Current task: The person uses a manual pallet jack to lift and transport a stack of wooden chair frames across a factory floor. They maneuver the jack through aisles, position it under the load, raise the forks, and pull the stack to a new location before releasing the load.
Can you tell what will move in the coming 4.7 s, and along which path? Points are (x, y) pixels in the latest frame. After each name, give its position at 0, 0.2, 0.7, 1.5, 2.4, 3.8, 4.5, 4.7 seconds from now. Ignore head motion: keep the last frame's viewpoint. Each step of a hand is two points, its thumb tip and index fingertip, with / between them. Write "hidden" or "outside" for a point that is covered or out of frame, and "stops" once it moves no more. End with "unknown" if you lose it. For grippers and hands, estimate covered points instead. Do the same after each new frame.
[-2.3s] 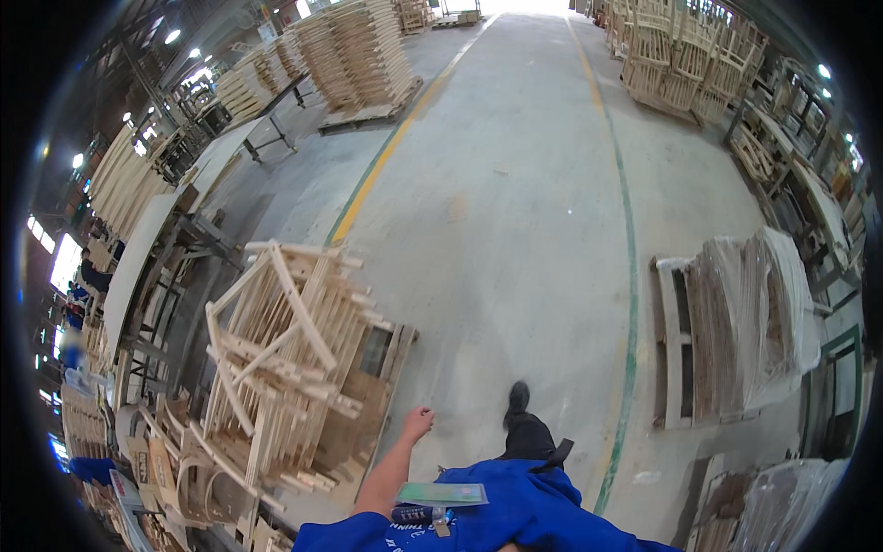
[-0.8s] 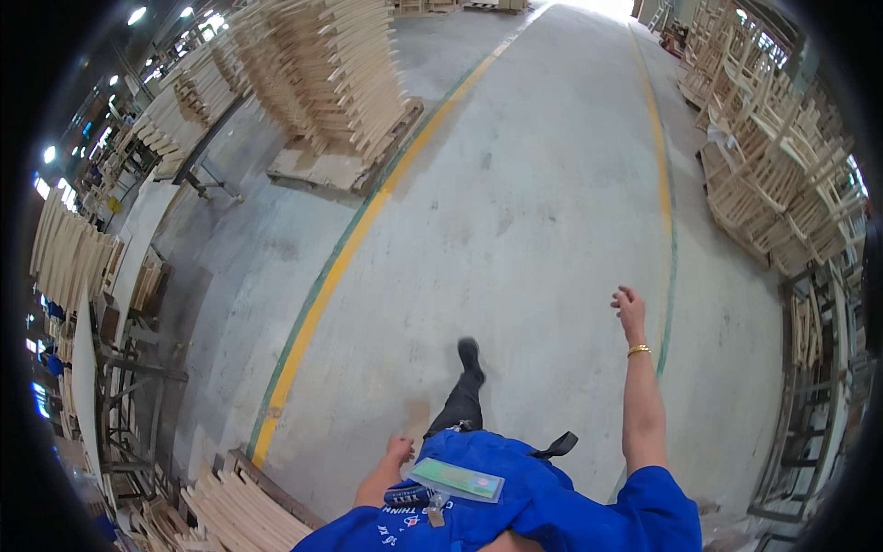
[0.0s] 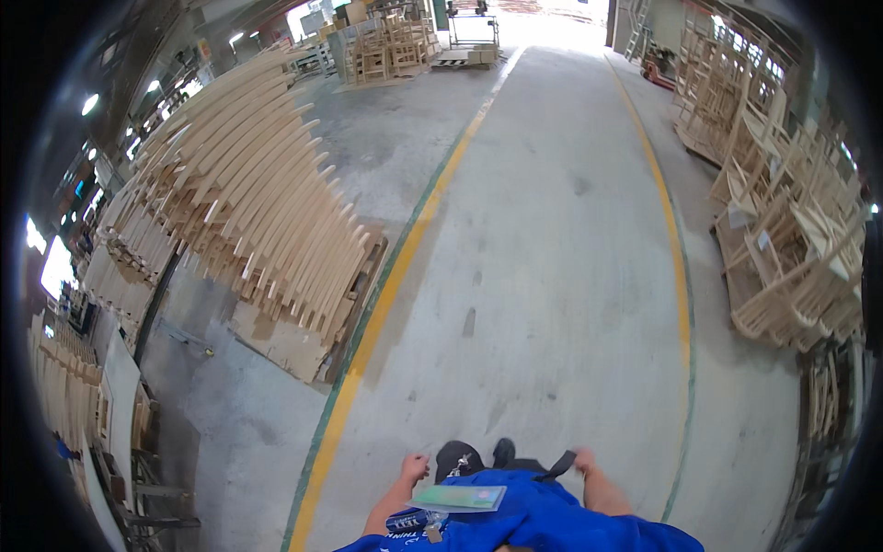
left hand: (430, 455)/(430, 458) (438, 414)/(437, 419) (413, 247)/(414, 252) (405, 170)/(404, 176) (367, 131)/(367, 135) (311, 107)/(311, 109) (304, 102)/(305, 104) (301, 102)/(302, 105)
right hand: (565, 454)/(567, 454) (590, 261)/(590, 259) (531, 309)/(533, 315) (482, 130)/(483, 132) (397, 78)/(397, 80) (350, 97)/(350, 99) (318, 74)/(319, 75) (318, 75)/(319, 76)

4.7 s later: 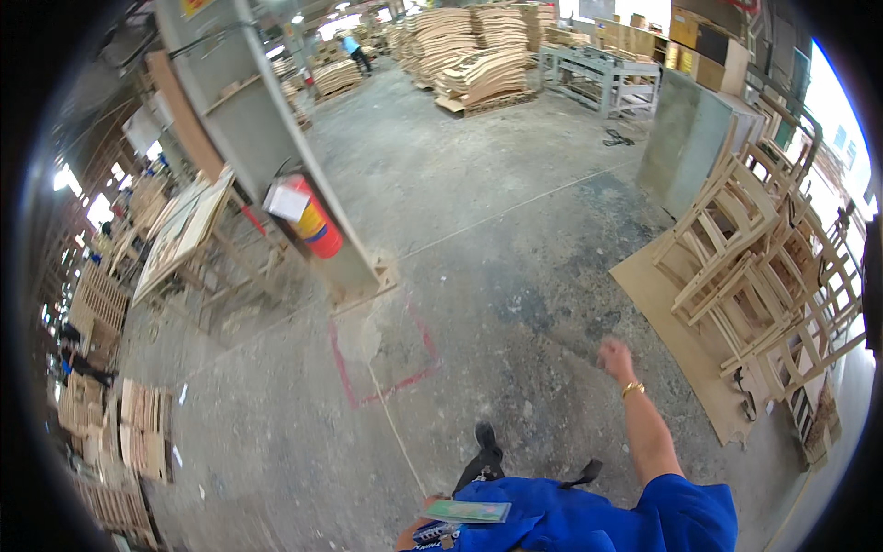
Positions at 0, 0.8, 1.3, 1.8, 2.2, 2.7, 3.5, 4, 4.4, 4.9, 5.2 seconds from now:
left hand: (452, 491)/(451, 496) (472, 264)/(470, 271) (486, 206)/(484, 211) (509, 145)/(507, 149) (526, 139)/(522, 144) (552, 101)/(550, 104) (596, 101)/(594, 104) (625, 92)/(624, 94) (633, 97)/(632, 98) (653, 82)/(652, 84) (662, 81)/(661, 83)
right hand: (600, 354)/(601, 352) (583, 258)/(585, 262) (569, 215)/(571, 222) (576, 179)/(576, 182) (584, 107)/(584, 110) (592, 162)/(593, 166) (635, 117)/(636, 120) (647, 127)/(647, 129) (676, 103)/(677, 105) (664, 85)/(664, 86) (670, 82)/(668, 84)

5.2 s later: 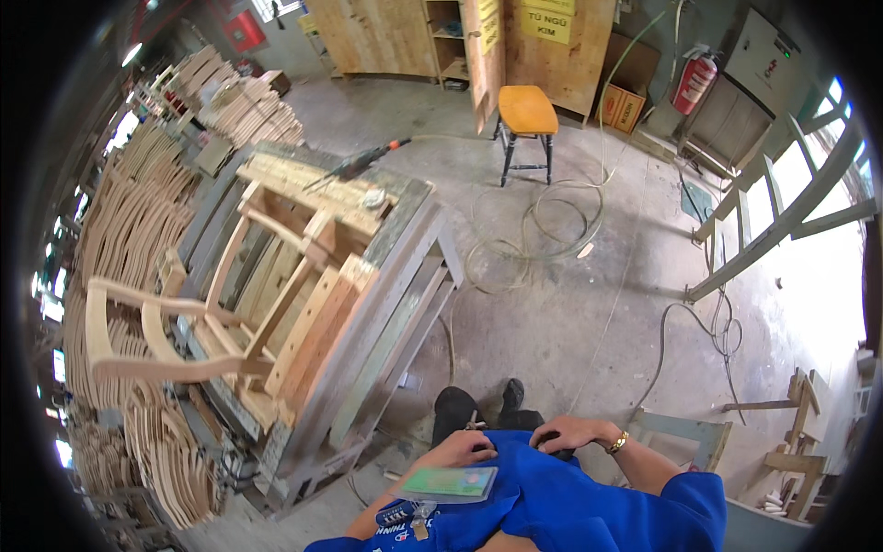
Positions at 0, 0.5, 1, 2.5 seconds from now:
left hand: (495, 455)/(493, 450) (542, 338)/(541, 337) (581, 235)/(565, 242) (456, 157)/(440, 152)
right hand: (543, 452)/(533, 445) (570, 341)/(559, 335) (605, 260)/(603, 262) (623, 155)/(616, 161)

